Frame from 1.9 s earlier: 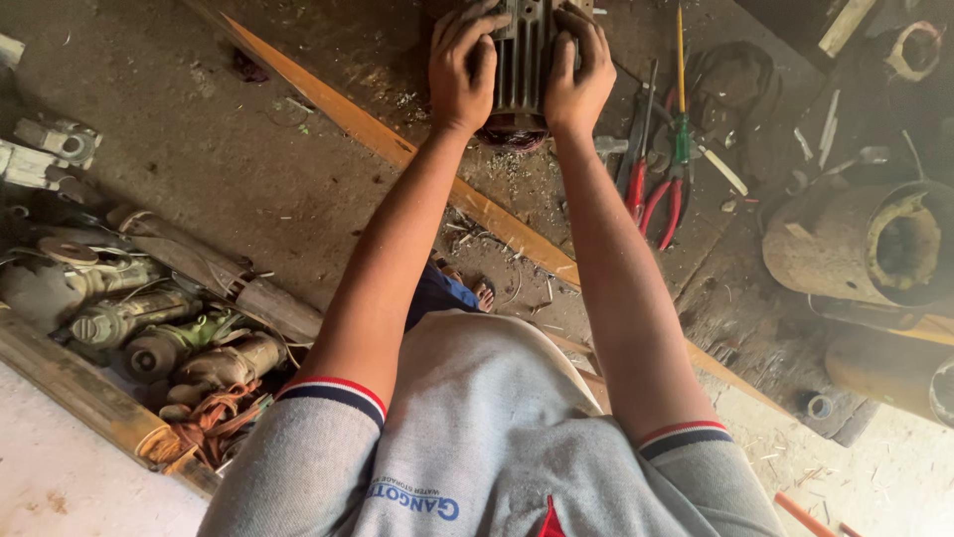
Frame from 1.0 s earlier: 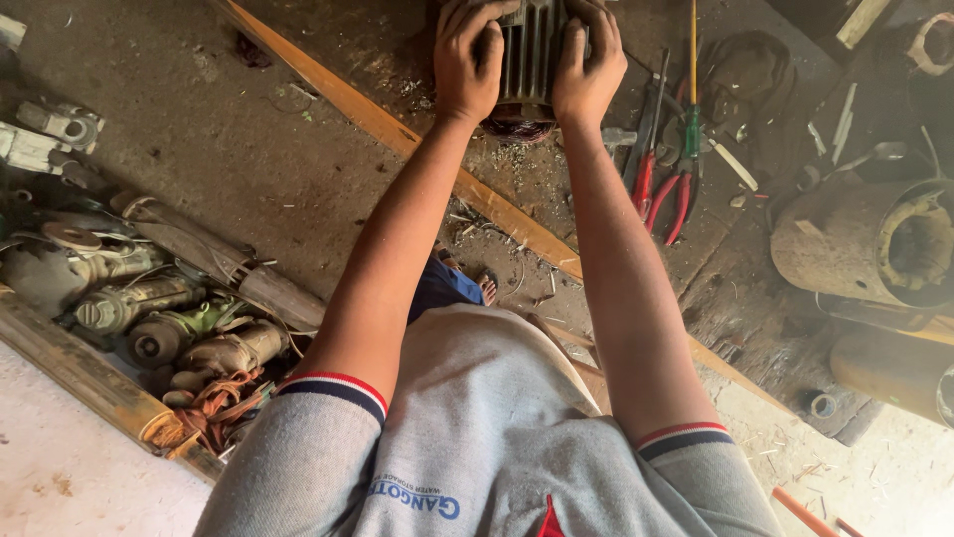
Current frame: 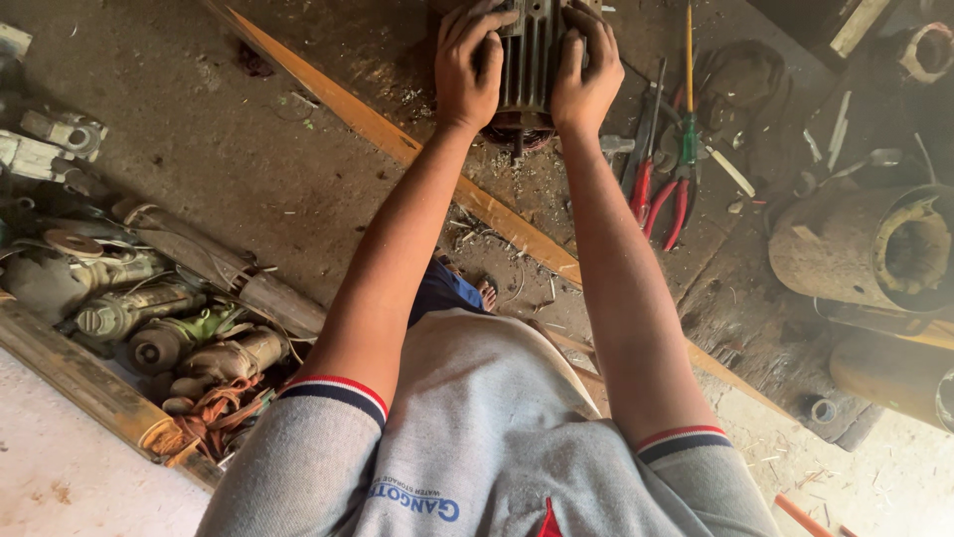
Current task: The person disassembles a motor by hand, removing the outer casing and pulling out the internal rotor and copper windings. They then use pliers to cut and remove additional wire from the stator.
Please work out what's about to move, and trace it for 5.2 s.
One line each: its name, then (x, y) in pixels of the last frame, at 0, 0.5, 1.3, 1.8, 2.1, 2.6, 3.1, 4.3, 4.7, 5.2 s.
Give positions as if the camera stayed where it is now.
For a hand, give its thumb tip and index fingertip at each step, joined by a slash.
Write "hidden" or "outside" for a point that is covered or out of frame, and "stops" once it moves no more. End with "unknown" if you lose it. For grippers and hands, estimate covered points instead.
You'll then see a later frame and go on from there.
finned metal motor casing: (528, 45) (527, 44) (527, 41) (519, 32) (522, 33) (524, 30) stops
right hand: (579, 33)/(572, 8) (569, 41)/(570, 11) (568, 56)/(568, 12) (562, 47)/(560, 7) (564, 48)/(563, 7) (567, 56)/(561, 14) (569, 44)/(562, 5) (567, 49)/(562, 6) stops

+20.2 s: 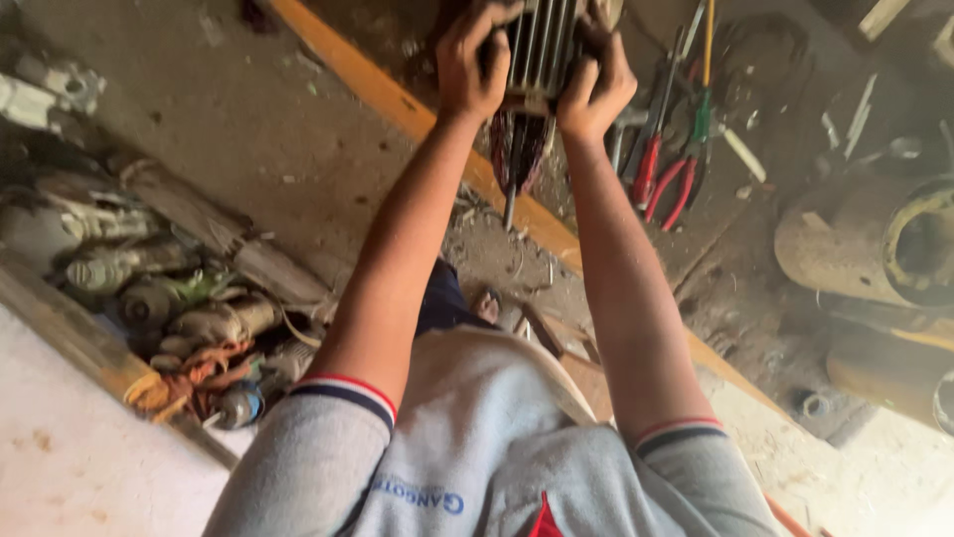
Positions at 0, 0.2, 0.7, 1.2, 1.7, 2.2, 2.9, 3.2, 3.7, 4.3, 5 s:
left hand: (502, 38)/(512, 15) (500, 36)/(513, 17) (502, 35)/(510, 17) (502, 30)/(514, 15) (502, 29)/(514, 13) (503, 35)/(516, 16) (505, 32)/(515, 22) (542, 29)/(537, 4) (611, 74)/(616, 52) (606, 56)/(620, 32) (608, 57)/(615, 46)
right hand: (588, 56)/(588, 21) (590, 59)/(586, 26) (589, 57)/(589, 20) (592, 55)/(587, 32) (593, 57)/(588, 29) (593, 58)/(594, 17) (593, 60)/(585, 35) (598, 60)/(604, 29) (499, 185)/(510, 188) (493, 189)/(506, 191) (506, 176)/(511, 176)

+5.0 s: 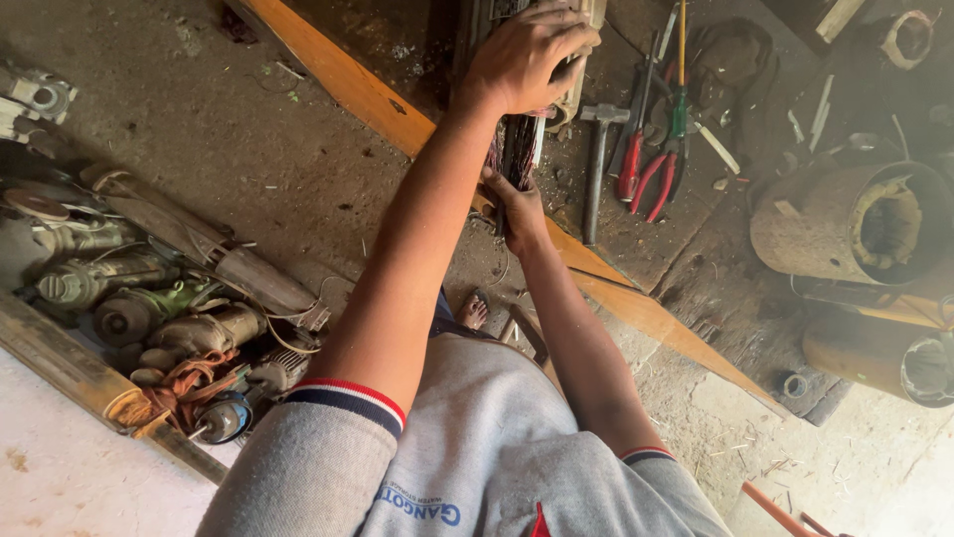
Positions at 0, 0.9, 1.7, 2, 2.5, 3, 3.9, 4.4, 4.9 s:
right hand: (487, 173)/(492, 173) (480, 182)/(492, 182) (479, 181)/(491, 183) (476, 182)/(490, 181) (476, 186)/(491, 183) (469, 189)/(486, 191) (467, 197)/(485, 191) (467, 200)/(482, 197) (465, 206)/(477, 201)

